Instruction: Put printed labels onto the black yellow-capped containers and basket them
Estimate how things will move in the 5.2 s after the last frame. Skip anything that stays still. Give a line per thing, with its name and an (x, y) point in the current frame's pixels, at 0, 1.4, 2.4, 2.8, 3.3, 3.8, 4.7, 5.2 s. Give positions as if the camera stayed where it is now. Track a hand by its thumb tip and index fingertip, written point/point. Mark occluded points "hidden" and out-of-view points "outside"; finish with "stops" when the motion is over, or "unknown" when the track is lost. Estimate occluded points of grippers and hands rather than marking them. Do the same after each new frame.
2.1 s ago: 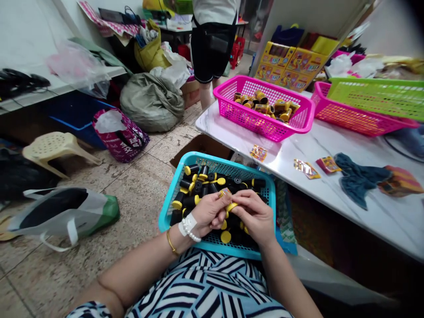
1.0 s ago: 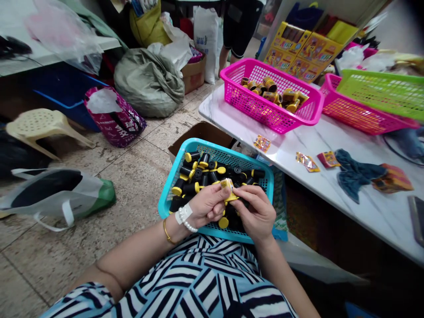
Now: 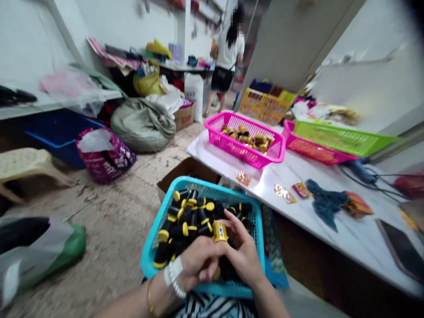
yellow printed sleeve label: (244, 178) (242, 180) (213, 226) (224, 232) (227, 229) (215, 236) (210, 231) (202, 230)
left hand: (227, 241)/(215, 269) (211, 227)/(213, 236) (211, 232)/(211, 236) (201, 225)/(199, 231) (214, 234)/(210, 242) (218, 242)/(217, 246) (208, 234)/(211, 231) (204, 233)/(202, 235)
right hand: (220, 239)/(226, 211) (243, 185)/(240, 187) (215, 234)/(217, 217) (248, 220)/(248, 224) (232, 233)/(226, 229) (221, 250)/(223, 225) (216, 235)/(214, 245) (212, 221)/(209, 230)

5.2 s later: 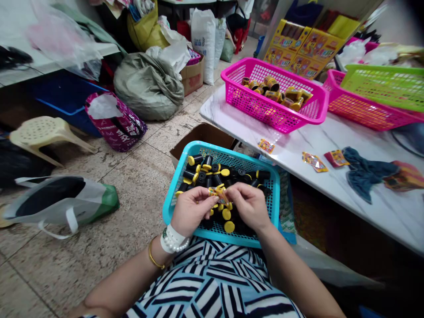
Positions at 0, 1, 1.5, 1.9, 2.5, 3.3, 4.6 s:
yellow printed sleeve label: (221, 194) (226, 190) (231, 193) (232, 192) (234, 196) (234, 197) (240, 204)
black container with yellow cap: hidden (244, 188) (238, 194) (243, 198) (236, 198) (233, 198) (235, 205)
left hand: (220, 197)/(218, 199) (225, 186)/(220, 192) (227, 189)/(226, 193) (224, 187)/(222, 183) (236, 197)/(237, 190) (238, 205)/(242, 195) (237, 212)/(241, 200)
right hand: (228, 186)/(225, 194) (249, 192)/(247, 179) (245, 195)/(241, 187) (244, 203)/(249, 189) (237, 209)/(243, 192) (237, 211)/(242, 199) (241, 204)/(236, 206)

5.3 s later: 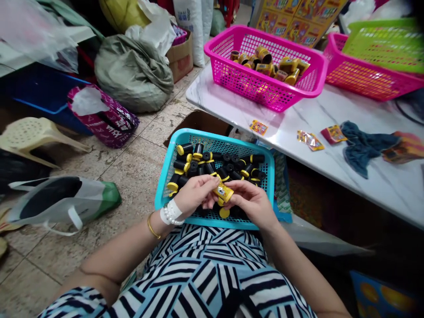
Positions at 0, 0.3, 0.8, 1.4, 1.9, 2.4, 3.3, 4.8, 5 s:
yellow printed sleeve label: (223, 192) (222, 194) (276, 74) hidden hidden hidden hidden hidden hidden
black container with yellow cap: (224, 193) (223, 195) (276, 74) hidden hidden hidden hidden hidden hidden
yellow printed sleeve label: (258, 127) (258, 127) (258, 127) (258, 127) (258, 127) (258, 126) (252, 131) (224, 188) (222, 190)
left hand: (224, 179)/(222, 189) (227, 181)/(220, 195) (231, 185)/(231, 182) (211, 187)/(213, 186) (252, 146)/(255, 137) (256, 126)/(256, 121) (248, 134)/(241, 138) (214, 192)/(217, 196) (209, 189)/(214, 193)
right hand: (229, 198)/(226, 186) (228, 194)/(228, 190) (274, 94)/(288, 65) (228, 179)/(220, 162) (236, 174)/(233, 173) (260, 161)/(256, 169) (259, 128)/(260, 128) (227, 182)/(222, 197) (226, 183)/(222, 198)

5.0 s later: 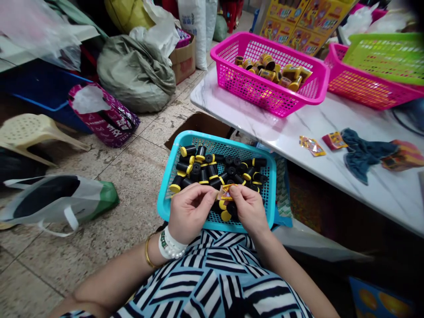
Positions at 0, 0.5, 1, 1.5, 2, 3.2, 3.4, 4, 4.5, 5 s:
yellow printed sleeve label: (226, 193) (221, 190) (219, 187) (228, 186) (227, 188) (230, 193) (234, 197) (233, 199) (240, 206) (236, 203)
black container with yellow cap: hidden hidden (243, 189) (248, 188) (240, 192) (234, 196) (238, 198) (237, 200) (243, 206) (238, 203)
left hand: (214, 192)/(219, 196) (218, 193)/(218, 193) (222, 187)/(218, 188) (230, 183)/(225, 184) (227, 179)/(225, 185) (239, 196)/(237, 191) (242, 204)/(244, 193) (239, 207)/(237, 197) (251, 211)/(246, 210) (243, 218)/(237, 197)
right hand: (230, 186)/(225, 201) (221, 194)/(218, 201) (243, 189)/(240, 179) (249, 190)/(251, 180) (238, 196)/(239, 184) (240, 204)/(243, 194) (241, 209)/(246, 198) (239, 213)/(243, 197) (254, 207)/(245, 205) (249, 189)/(239, 195)

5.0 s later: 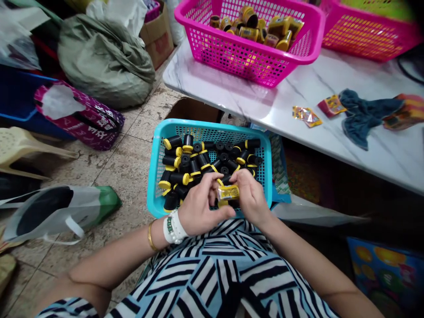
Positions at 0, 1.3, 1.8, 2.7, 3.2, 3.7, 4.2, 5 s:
yellow printed sleeve label: (228, 192) (222, 179) (270, 43) hidden hidden hidden hidden hidden
black container with yellow cap: (230, 192) (225, 182) (270, 43) hidden hidden hidden hidden hidden
labelled yellow-capped container: hidden hidden hidden (201, 98) (215, 76) outside hidden hidden
small bunch of printed labels: (307, 116) (307, 116) (307, 116) (297, 107) (299, 108) (301, 108) (282, 92) (253, 105)
left hand: (235, 207)/(228, 185) (228, 176)/(227, 190) (223, 163)/(226, 170) (203, 101)/(203, 91) (222, 80)/(217, 77) outside (238, 8)/outside (172, 167)/(174, 162)
right hand: (239, 175)/(230, 183) (228, 188)/(226, 179) (259, 63)/(268, 36) (297, 117)/(303, 110) (297, 118)/(303, 107) (298, 116)/(300, 112) (270, 102)/(273, 100) (251, 97)/(252, 97)

